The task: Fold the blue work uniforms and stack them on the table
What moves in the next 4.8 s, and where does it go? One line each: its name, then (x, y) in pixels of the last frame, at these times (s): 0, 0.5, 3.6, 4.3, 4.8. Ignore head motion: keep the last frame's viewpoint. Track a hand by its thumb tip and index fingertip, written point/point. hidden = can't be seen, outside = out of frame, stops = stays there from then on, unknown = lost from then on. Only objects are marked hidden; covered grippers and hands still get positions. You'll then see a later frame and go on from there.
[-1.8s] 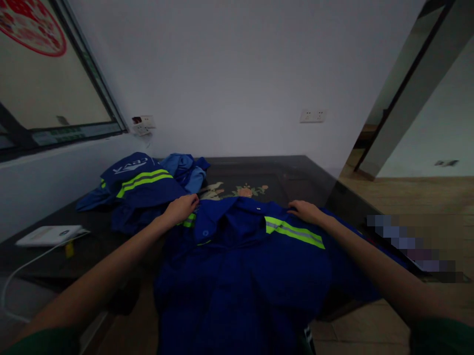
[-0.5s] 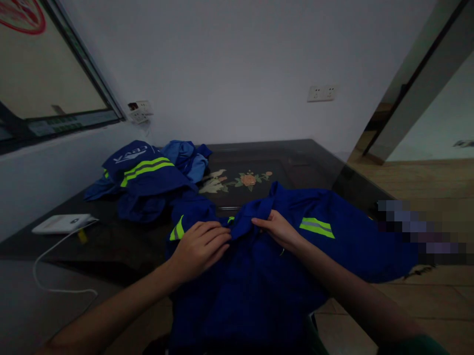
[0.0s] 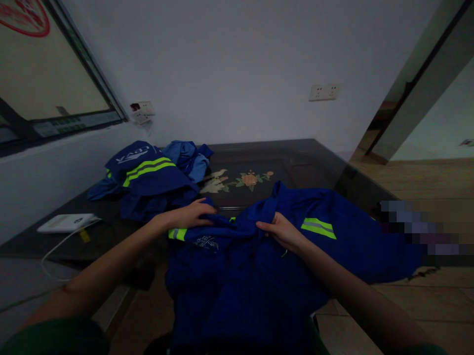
blue short-sleeved work shirt with reflective stripe: (248, 271) (244, 261) (222, 141) (238, 119) (240, 118)
right hand: (255, 224)/(259, 224) (252, 202)/(249, 200) unknown

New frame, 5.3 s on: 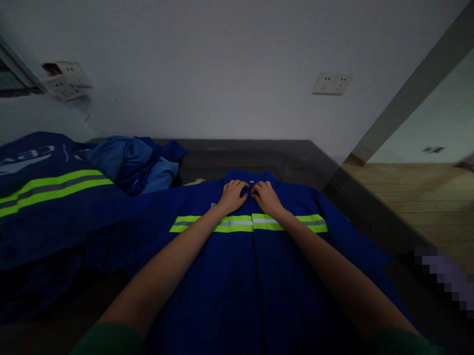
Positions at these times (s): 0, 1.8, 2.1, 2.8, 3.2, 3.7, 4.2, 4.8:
blue short-sleeved work shirt with reflective stripe: (256, 271) (246, 256) (246, 256) (240, 256) (237, 256) (238, 252) (239, 254) (242, 252)
crumpled pile of blue work uniforms: (67, 195) hidden (23, 190) stops
right hand: (253, 194)/(251, 194) (244, 187)/(242, 186) (244, 187)/(242, 185) (229, 180)/(227, 175) (214, 183)/(216, 175) (223, 169)/(223, 166) (222, 168)/(218, 167) (220, 171)/(223, 161)

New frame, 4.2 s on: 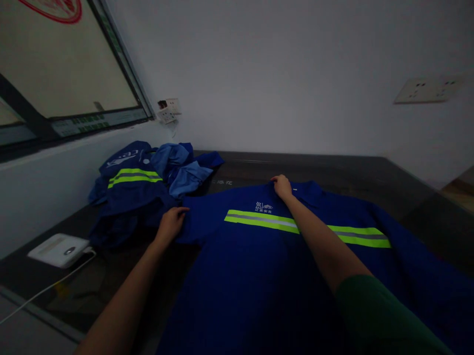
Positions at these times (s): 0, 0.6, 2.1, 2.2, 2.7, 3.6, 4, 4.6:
blue short-sleeved work shirt with reflective stripe: (289, 276) (291, 274) (284, 268) (283, 268) (281, 270) (281, 270) (281, 270) (276, 267)
left hand: (183, 214)/(189, 210) (199, 218)/(202, 207) (199, 196)/(196, 194) (202, 193)/(202, 192) (243, 197)/(243, 188) (240, 194)/(237, 185) (239, 192)/(238, 183) (330, 206)/(321, 196)
right hand: (276, 182)/(271, 180) (273, 184)/(276, 175) (272, 184)/(266, 180) (272, 183)/(267, 180) (272, 183)/(267, 181) (263, 187)/(258, 184) (340, 219)/(333, 203) (422, 262)/(417, 253)

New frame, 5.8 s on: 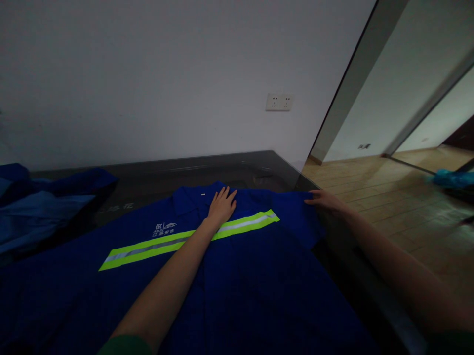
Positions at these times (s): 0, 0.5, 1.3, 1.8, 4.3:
blue short-sleeved work shirt with reflective stripe: (207, 282) (207, 282) (207, 283) (207, 283) (222, 302)

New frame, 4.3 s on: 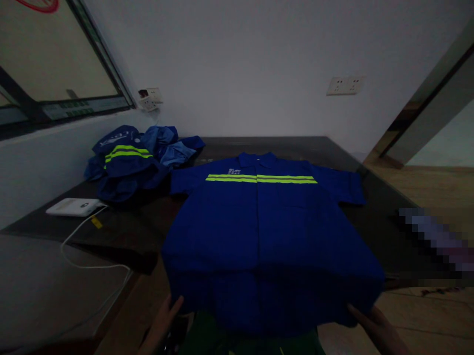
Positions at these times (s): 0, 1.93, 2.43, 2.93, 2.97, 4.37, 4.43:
blue short-sleeved work shirt with reflective stripe: (259, 232) (262, 233) (262, 231) (282, 232) (287, 234) (296, 225) (296, 225)
left hand: (184, 290)/(182, 289) (173, 289)/(163, 288) (165, 293)/(160, 292) (193, 310)/(204, 280) (198, 316)/(213, 282) (224, 288)/(227, 281) (224, 290)/(227, 285)
right hand: (348, 302)/(342, 298) (204, 193)/(200, 183) (182, 187)/(180, 185) unknown

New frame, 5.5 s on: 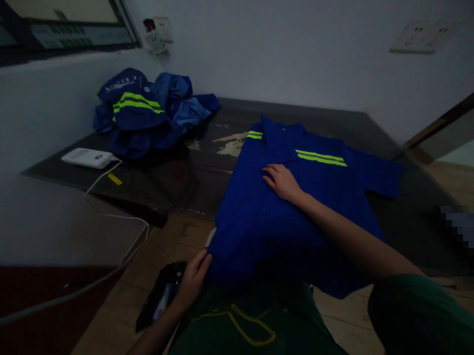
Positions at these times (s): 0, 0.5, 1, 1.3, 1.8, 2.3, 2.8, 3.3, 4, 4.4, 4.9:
blue short-sleeved work shirt with reflective stripe: (300, 207) (294, 205) (284, 204) (284, 204) (284, 204) (285, 196) (290, 195) (291, 194) (291, 190) stops
left hand: (212, 254)/(215, 259) (236, 243)/(231, 238) (219, 260)/(227, 260) (262, 179)/(269, 170) (248, 136)/(250, 133) (263, 118)/(259, 126) (262, 114)/(261, 125) (263, 119)/(259, 125) (266, 125)/(263, 128) (257, 116)/(260, 112) (268, 140)/(264, 134)
right hand: (265, 178)/(262, 171) (263, 177)/(261, 170) (266, 182)/(262, 173) (268, 182)/(263, 173) (272, 183)/(262, 174) (268, 185)/(260, 176) (296, 143)/(294, 136) (292, 137)/(288, 132) (292, 158)/(290, 149) (295, 168)/(293, 160) (292, 170)/(288, 163)

